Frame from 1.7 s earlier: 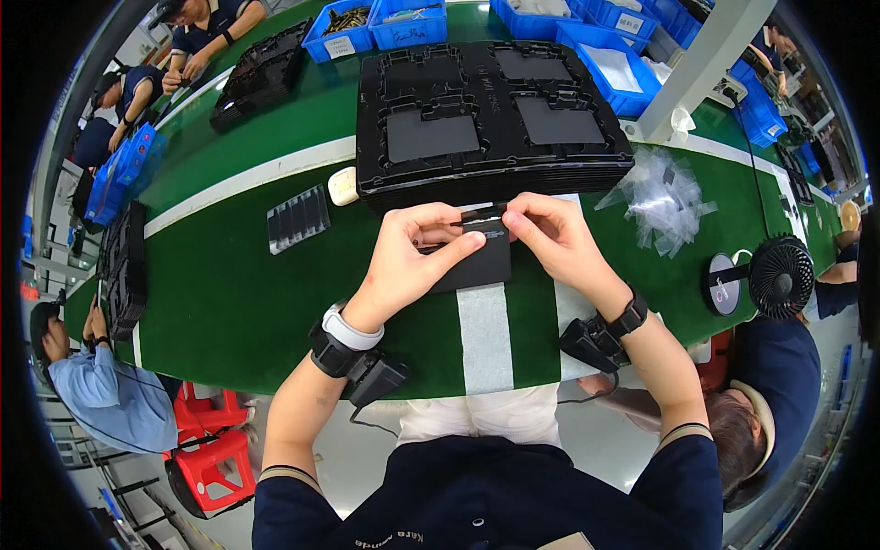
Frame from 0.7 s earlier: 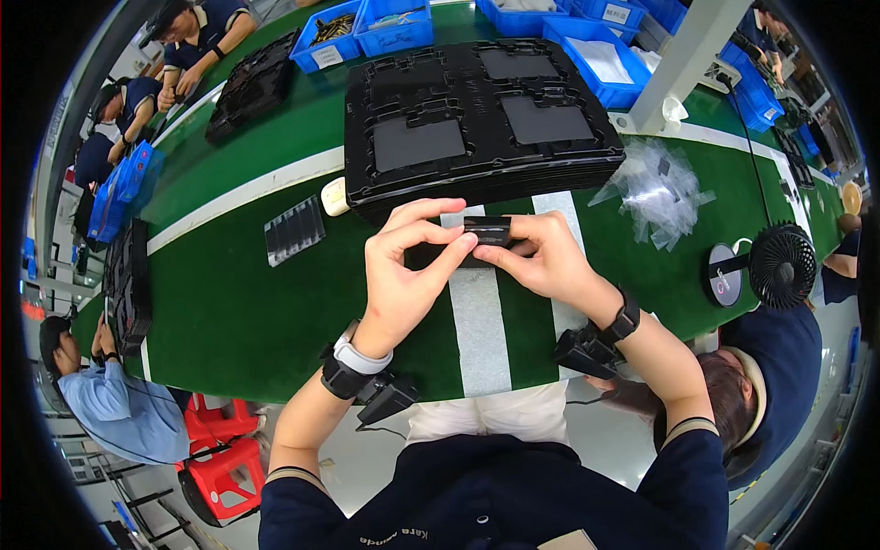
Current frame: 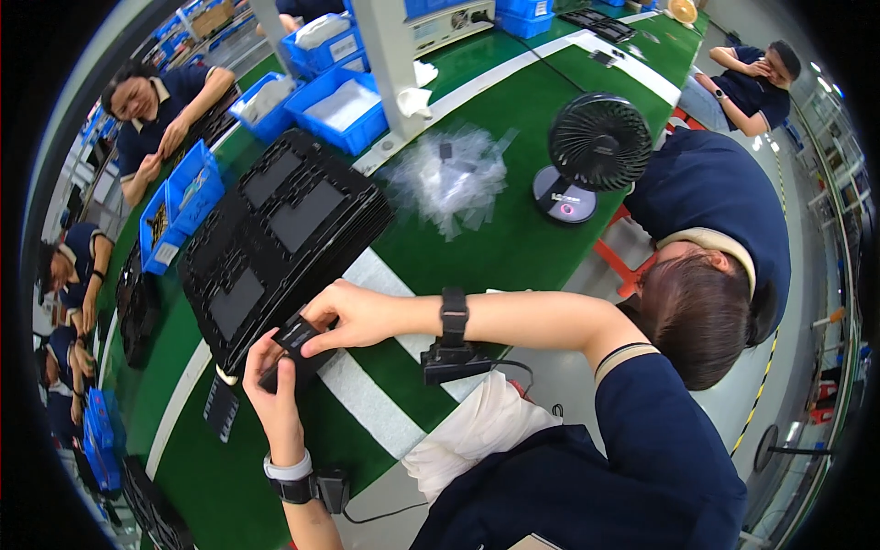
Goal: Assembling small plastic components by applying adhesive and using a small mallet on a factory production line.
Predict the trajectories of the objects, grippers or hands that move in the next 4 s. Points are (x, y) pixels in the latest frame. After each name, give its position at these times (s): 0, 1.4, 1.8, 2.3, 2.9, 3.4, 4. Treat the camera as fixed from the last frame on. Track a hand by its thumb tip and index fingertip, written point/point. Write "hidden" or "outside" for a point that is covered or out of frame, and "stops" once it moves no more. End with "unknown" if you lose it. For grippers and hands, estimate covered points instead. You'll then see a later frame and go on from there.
flat black rectangular panel: (294, 352) (304, 364) (318, 369) (336, 384) (321, 336) (312, 322) (227, 226)
small clear backing film: hidden hidden hidden hidden (296, 366) (295, 369) (346, 342)
left hand: (282, 350)/(279, 343) (300, 341)/(303, 340) (319, 347)/(317, 348) (331, 357)/(338, 337) (313, 348)/(321, 336) (308, 344)/(312, 331) (341, 336)/(347, 325)
right hand: (307, 361)/(324, 344) (341, 326)/(317, 315) (334, 338)/(358, 329) (357, 352)/(332, 363) (322, 324)/(292, 294) (342, 336)/(329, 316) (291, 185)/(251, 150)

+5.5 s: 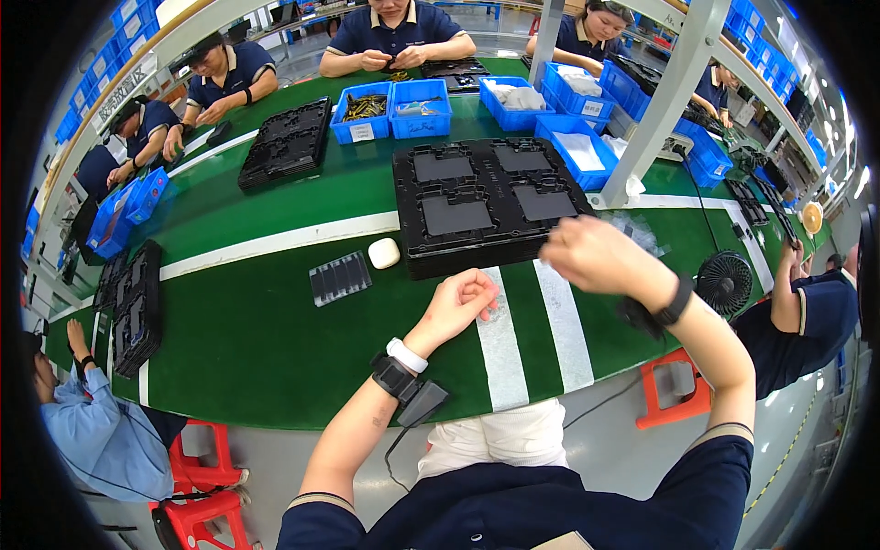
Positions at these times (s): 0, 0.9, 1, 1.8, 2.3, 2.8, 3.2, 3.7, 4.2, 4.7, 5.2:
small clear backing film: (490, 307) (532, 333) (532, 330) (629, 245) hidden hidden hidden hidden hidden hidden hidden
sheet of black adhesive strips: (340, 278) (340, 278) (340, 278) (340, 278) (340, 272) (354, 261) (489, 288) (493, 288) (494, 286) (495, 291) (489, 298)
stack of black adhesive strip sheets: (340, 278) (340, 278) (340, 278) (340, 278) (339, 272) (353, 261) (486, 288) (490, 289) (488, 286) (484, 281) (341, 272)
left hand: (495, 292)/(491, 295) (525, 331)/(525, 331) (524, 327)/(524, 329) (491, 299)/(495, 292) (351, 282)/(343, 255) (369, 263)/(343, 225) (500, 313)/(489, 262) (509, 313)/(501, 263) (504, 304)/(497, 257) (488, 291)/(487, 251) (348, 283)/(333, 269)
right hand: (561, 266)/(553, 260) (543, 346)/(543, 324) (540, 340)/(539, 323) (627, 253)/(632, 244) (585, 241)/(580, 222) (556, 242)/(551, 234) (505, 293)/(497, 257) (505, 297)/(499, 258) (508, 292)/(500, 252) (503, 293)/(499, 241) (504, 290)/(499, 245)

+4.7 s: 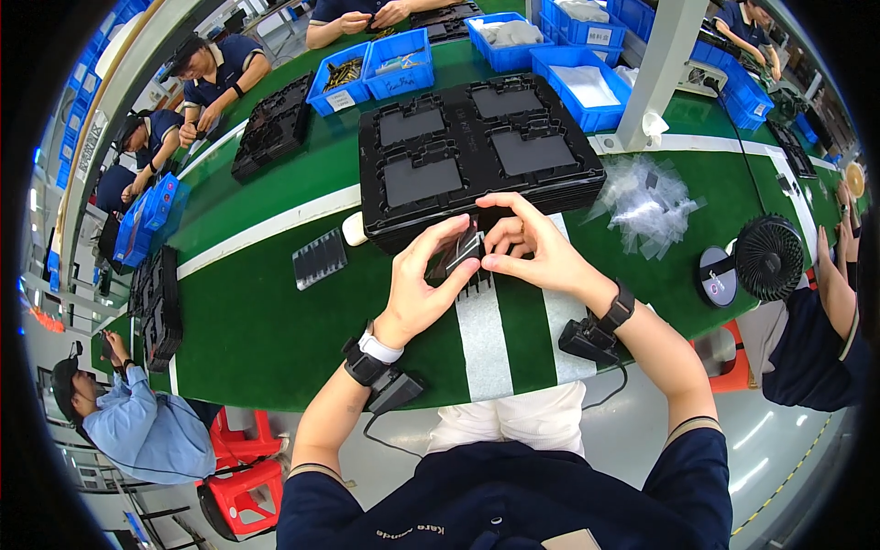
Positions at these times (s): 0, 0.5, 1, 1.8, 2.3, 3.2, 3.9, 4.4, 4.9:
sheet of black adhesive strips: (469, 264) (463, 273) (468, 284) (471, 288) (463, 275) (465, 301) stops
stack of black adhesive strip sheets: (458, 253) (322, 252) (317, 258) stops
left hand: (468, 262)/(463, 216) (332, 261)/(317, 249) (465, 283)/(469, 265) (472, 282)/(476, 265) (461, 265)/(464, 246) (468, 286)/(470, 267) (460, 275)/(466, 264) stops
right hand: (484, 264)/(478, 203) (488, 259)/(478, 208) (486, 265)/(489, 257) (487, 265)/(491, 260) (617, 203)/(623, 196) (588, 140)/(589, 126) (579, 142)/(576, 131) (575, 143)/(573, 132) (581, 148)/(579, 135)

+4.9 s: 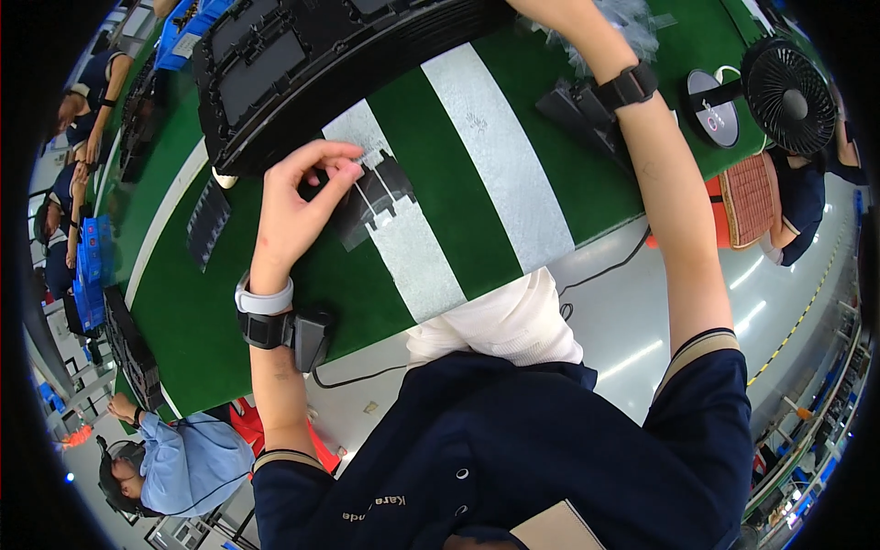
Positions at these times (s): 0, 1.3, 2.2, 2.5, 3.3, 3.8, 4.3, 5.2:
left hand: (352, 170)/(356, 155) (399, 406)/(388, 396) (433, 341)/(421, 317) (440, 355)/(428, 332) unknown
right hand: outside (611, 332)/(615, 315) (556, 350)/(557, 330) (556, 351)/(557, 333) (544, 342)/(547, 325) (557, 345)/(560, 329) (547, 341)/(550, 323) (560, 329)/(566, 313)

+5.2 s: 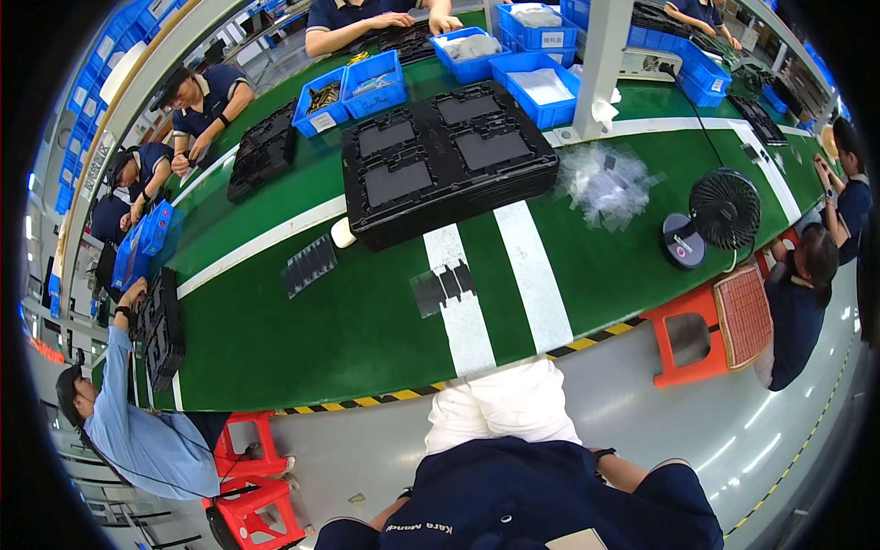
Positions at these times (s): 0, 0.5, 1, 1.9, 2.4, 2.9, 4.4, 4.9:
right hand: (564, 453)/(572, 441) (606, 398)/(606, 390) (606, 272)/(603, 264) (477, 256)/(479, 252) (475, 241)/(470, 232) (477, 247)/(477, 244) (473, 255)/(467, 251) (474, 254)/(468, 251)

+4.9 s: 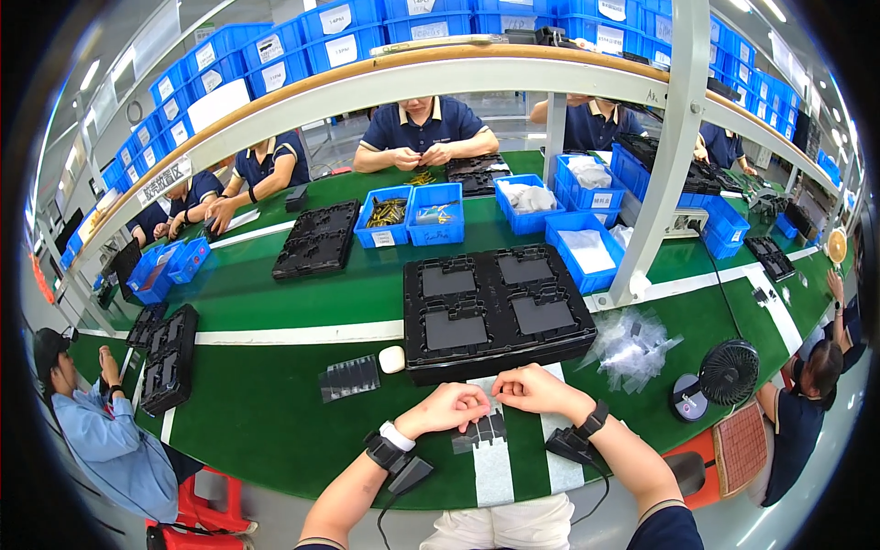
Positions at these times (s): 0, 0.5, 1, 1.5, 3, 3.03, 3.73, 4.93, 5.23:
right hand: (501, 397)/(496, 393) (494, 398)/(493, 394) (489, 397)/(487, 392) (488, 399)/(486, 393) (494, 386)/(501, 386) (494, 388)/(500, 387) (495, 402)/(497, 396) (489, 410)/(489, 404) (489, 409)/(490, 404)

